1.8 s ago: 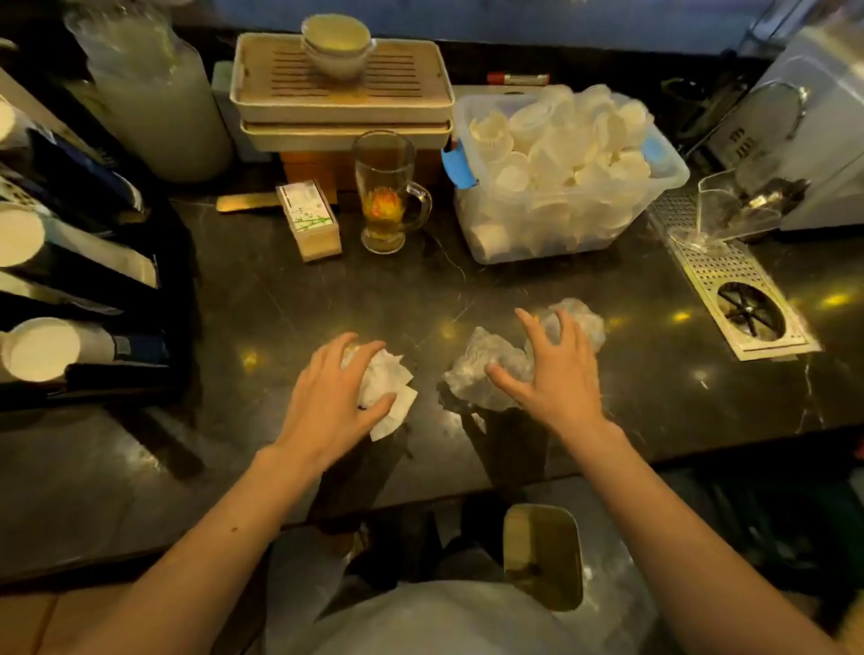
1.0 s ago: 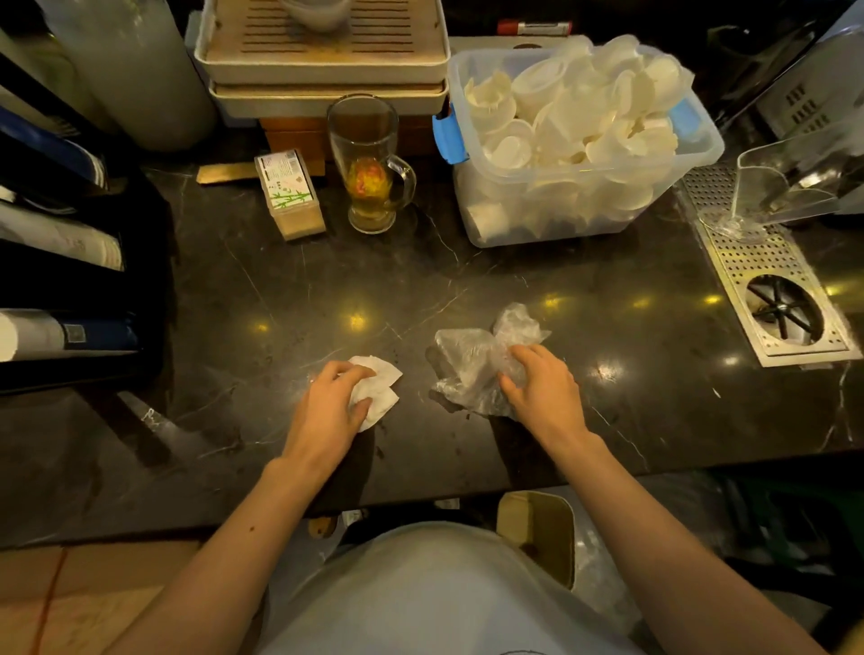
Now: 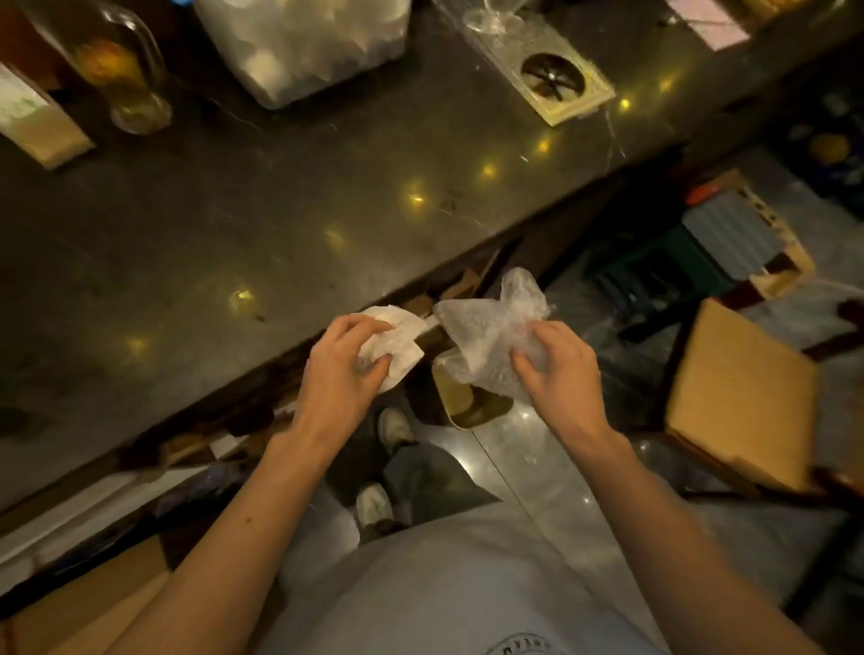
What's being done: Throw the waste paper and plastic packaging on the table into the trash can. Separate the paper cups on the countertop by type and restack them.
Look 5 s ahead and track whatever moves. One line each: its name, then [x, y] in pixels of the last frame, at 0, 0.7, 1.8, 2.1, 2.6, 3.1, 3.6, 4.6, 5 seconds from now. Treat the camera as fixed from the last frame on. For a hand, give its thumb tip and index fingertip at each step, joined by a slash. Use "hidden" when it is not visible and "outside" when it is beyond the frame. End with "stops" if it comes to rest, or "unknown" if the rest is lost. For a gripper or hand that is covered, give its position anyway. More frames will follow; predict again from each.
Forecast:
crumpled white paper: [394, 343] [503, 379] [459, 378] [456, 377] [481, 364] hidden hidden hidden hidden
clear plastic packaging: [491, 335] [569, 391] [476, 398] [473, 395] [471, 392] [471, 392] [471, 392] hidden hidden
left hand: [388, 362]/[390, 333] [505, 387]/[499, 365] [460, 382]/[457, 366] [456, 381]/[455, 362] [480, 377]/[474, 370] [577, 357]/[574, 345] outside outside outside
right hand: [515, 350]/[519, 326] [586, 402]/[587, 383] [484, 401]/[487, 388] [475, 400]/[481, 383] [496, 395]/[502, 381] [595, 377]/[608, 366] outside outside outside

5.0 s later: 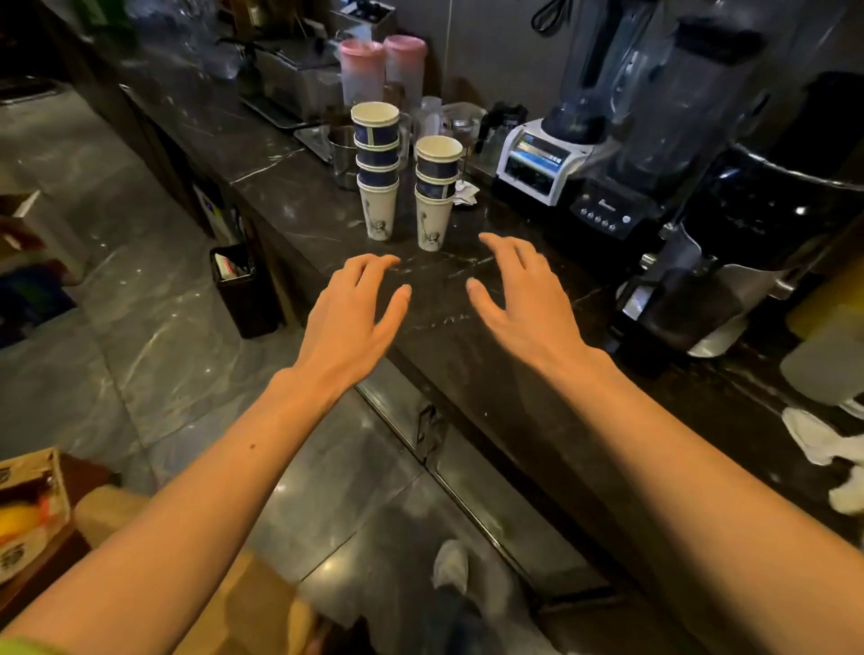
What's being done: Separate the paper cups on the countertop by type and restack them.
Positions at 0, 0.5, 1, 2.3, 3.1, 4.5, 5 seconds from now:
white paper cup with blue-green base: [437, 147] [437, 147] [437, 147] [485, 91] [501, 225] [454, 162] [454, 162]
blue paper cup: [437, 167] [437, 167] [437, 167] [437, 167] [437, 167] [469, 184] [441, 142]
left hand: [405, 291]/[395, 261] [429, 178]/[418, 160] [432, 184]/[410, 153] [445, 181]/[432, 157] [449, 200]/[441, 177] stops
right hand: [472, 279]/[486, 235] [466, 179]/[474, 147] [426, 151]/[461, 130] [509, 101]/[546, 96] [497, 233]/[552, 229] [473, 203]/[511, 187] [436, 179]/[436, 179]

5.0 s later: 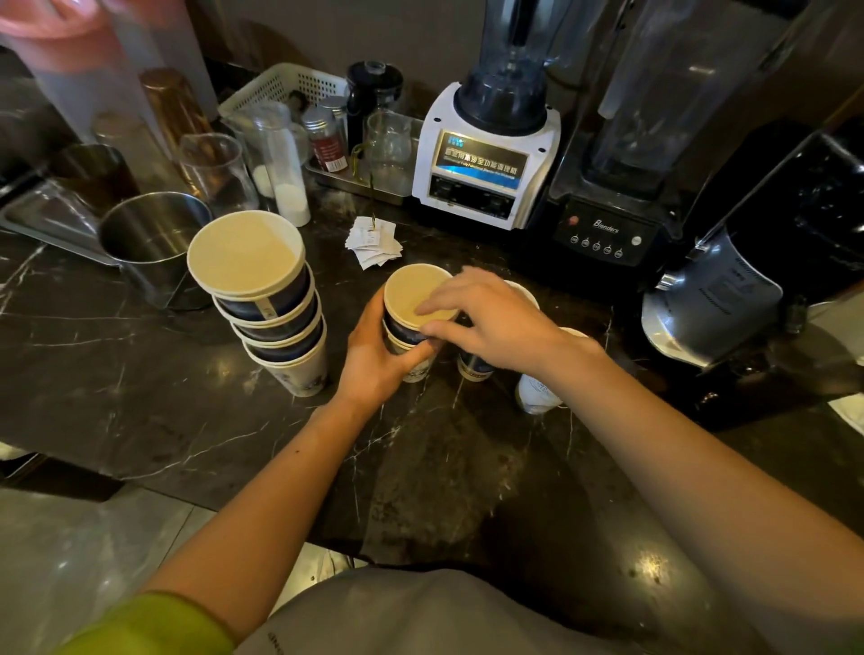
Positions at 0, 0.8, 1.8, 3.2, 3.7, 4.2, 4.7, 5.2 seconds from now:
white paper cup with green mark: [416, 294] [490, 236] [570, 352] [569, 356] [569, 356] [569, 356] [569, 356] hidden
blue paper cup: [406, 332] [406, 332] [406, 332] [525, 283] [513, 312] [513, 312] [513, 312] [504, 312]
white illustrated paper cups, nested pair: [414, 363] [414, 363] [414, 363] [419, 335] [423, 328] [537, 260] [648, 311] [584, 355]
left hand: [439, 342]/[402, 285] [438, 342]/[404, 284] [439, 340]/[400, 281] [439, 353]/[394, 289] [451, 343]/[386, 264] [528, 312]/[472, 213] [518, 352]/[465, 271] [506, 355]/[469, 284]
right hand: [425, 326]/[415, 314] [559, 213]/[550, 218] [573, 385]/[569, 383] [553, 283]/[551, 282] [495, 340]/[492, 293] [558, 293]/[576, 259] [661, 341]/[673, 305] [567, 393]/[620, 322]

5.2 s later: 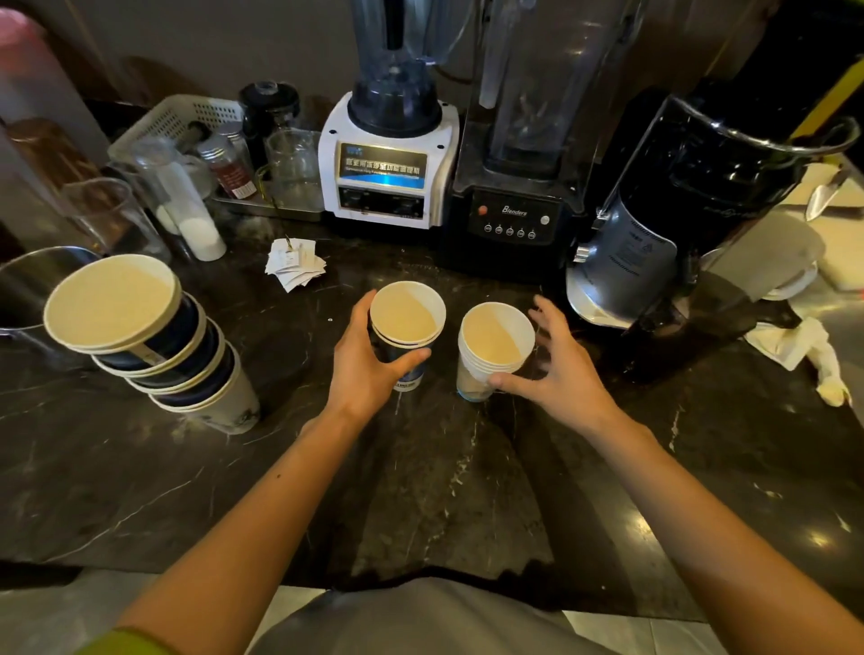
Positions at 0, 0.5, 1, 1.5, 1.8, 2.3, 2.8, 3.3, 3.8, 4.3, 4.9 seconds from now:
white paper cup with blue-green base: [475, 384] [447, 378] stops
blue paper cup: [405, 362] [380, 367] [373, 372] stops
blue paper cup: [408, 313] [376, 321] [355, 324] [355, 324] [355, 324] [355, 324] [355, 324] [355, 324] [355, 324] [355, 324] hidden
white illustrated paper cups, nested pair: [495, 340] [458, 332] [439, 336] [439, 336] [439, 336] [439, 336] [439, 336] hidden hidden hidden hidden
white paper cup with ink drawing and green mark: [112, 303] [112, 303] [112, 303] [112, 303] [93, 305] [194, 227] [450, 253] [445, 336] [375, 349] stops
blue paper cup: [150, 348] [150, 348] [150, 348] [150, 348] [143, 349] [143, 319] [222, 302] [213, 304] [184, 294] [357, 248] hidden
blue paper cup: [175, 374] [175, 374] [175, 374] [175, 374] [152, 374] [142, 381] [208, 368] [189, 375] [116, 386] stops
blue paper cup: [196, 393] [196, 393] [196, 393] [196, 393] [191, 384] [188, 395] [250, 382] [245, 385] [231, 389] stops
white paper cup with black illustration: [227, 411] [227, 411] [227, 411] [227, 411] [218, 414] [214, 416] [265, 407] [266, 409] [256, 412] stops
left hand: [425, 354]/[378, 290] [395, 361]/[343, 300] [359, 369]/[304, 320] [169, 385]/[67, 359] [168, 353]/[91, 305] [176, 353]/[105, 304] [246, 338]/[183, 287] [240, 340]/[176, 293] [238, 360]/[173, 302] [240, 366]/[182, 313] [241, 369]/[186, 312]
right hand: [487, 381]/[529, 302] [443, 370]/[477, 307] [405, 353]/[446, 261] [162, 336]/[149, 318] [148, 322]/[141, 322] [299, 190]/[290, 185] [512, 237]/[507, 231] [446, 343]/[447, 322] [216, 294]/[210, 290] [401, 226]/[401, 222] [252, 346]/[235, 318]

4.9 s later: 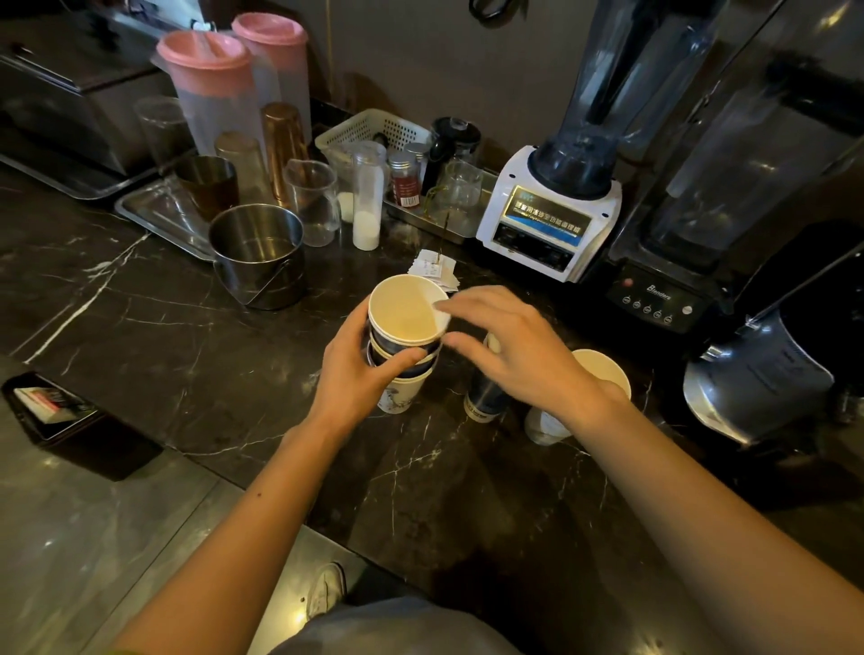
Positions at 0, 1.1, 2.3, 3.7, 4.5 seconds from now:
white paper cup with blue-green base: [408, 309] [641, 332] [597, 377] stops
blue paper cup: [398, 348] [398, 348] [554, 240] [539, 341] [539, 341]
white paper cup with light blue base: hidden hidden [405, 330] [430, 292] [608, 235]
blue paper cup: [410, 370] [410, 370] [410, 370] [412, 337] [465, 296]
left hand: [421, 354]/[387, 291] [410, 353]/[379, 292] [412, 371]/[378, 305] [413, 381]/[387, 325] [473, 343]/[449, 265]
right hand: [443, 338]/[433, 310] [693, 334]/[688, 328] [606, 244]/[601, 233] [435, 327]/[428, 325] [664, 242]/[674, 241]

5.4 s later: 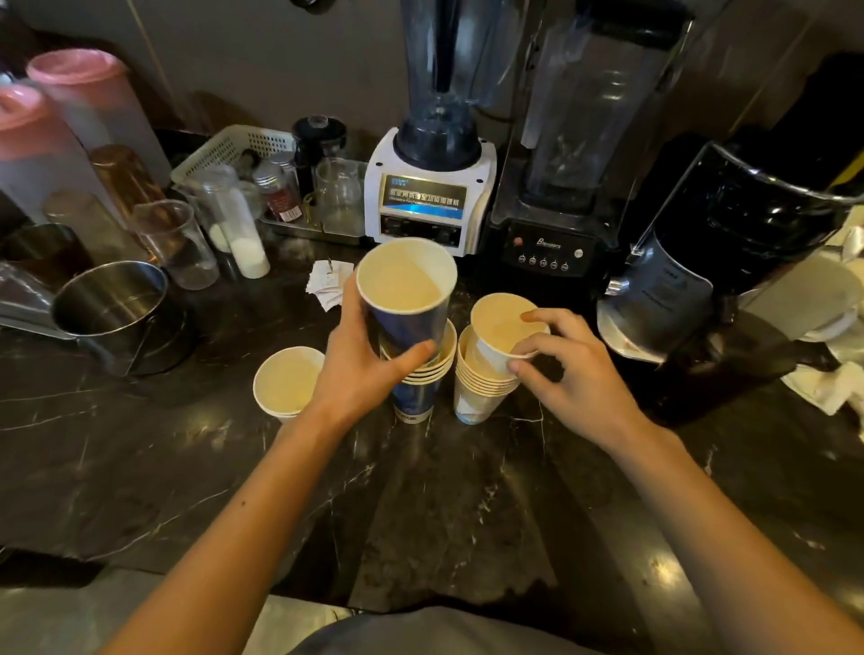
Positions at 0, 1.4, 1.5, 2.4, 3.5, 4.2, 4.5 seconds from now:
white paper cup with light blue base: [505, 334] [494, 348] [494, 348] [494, 348] hidden hidden hidden
blue paper cup: [408, 300] [409, 336] [409, 336] [409, 336] [409, 336] [417, 339] [417, 330]
white paper cup with light blue base: [290, 380] [286, 376] [283, 357] [562, 225] [495, 374] hidden hidden
white paper cup with black illustration: [290, 400] [300, 413] [296, 407] [376, 254] [500, 333] stops
left hand: [432, 350]/[381, 268] [306, 425]/[273, 373] [304, 415]/[273, 361] [397, 287]/[340, 203] [505, 369]/[477, 296] [436, 404]/[394, 329] [438, 391]/[401, 328]
right hand: [510, 368]/[511, 364] [313, 399]/[309, 400] [310, 384]/[305, 386] [637, 235]/[637, 219] [492, 396]/[538, 326] [470, 395]/[523, 321] [465, 397]/[511, 346]

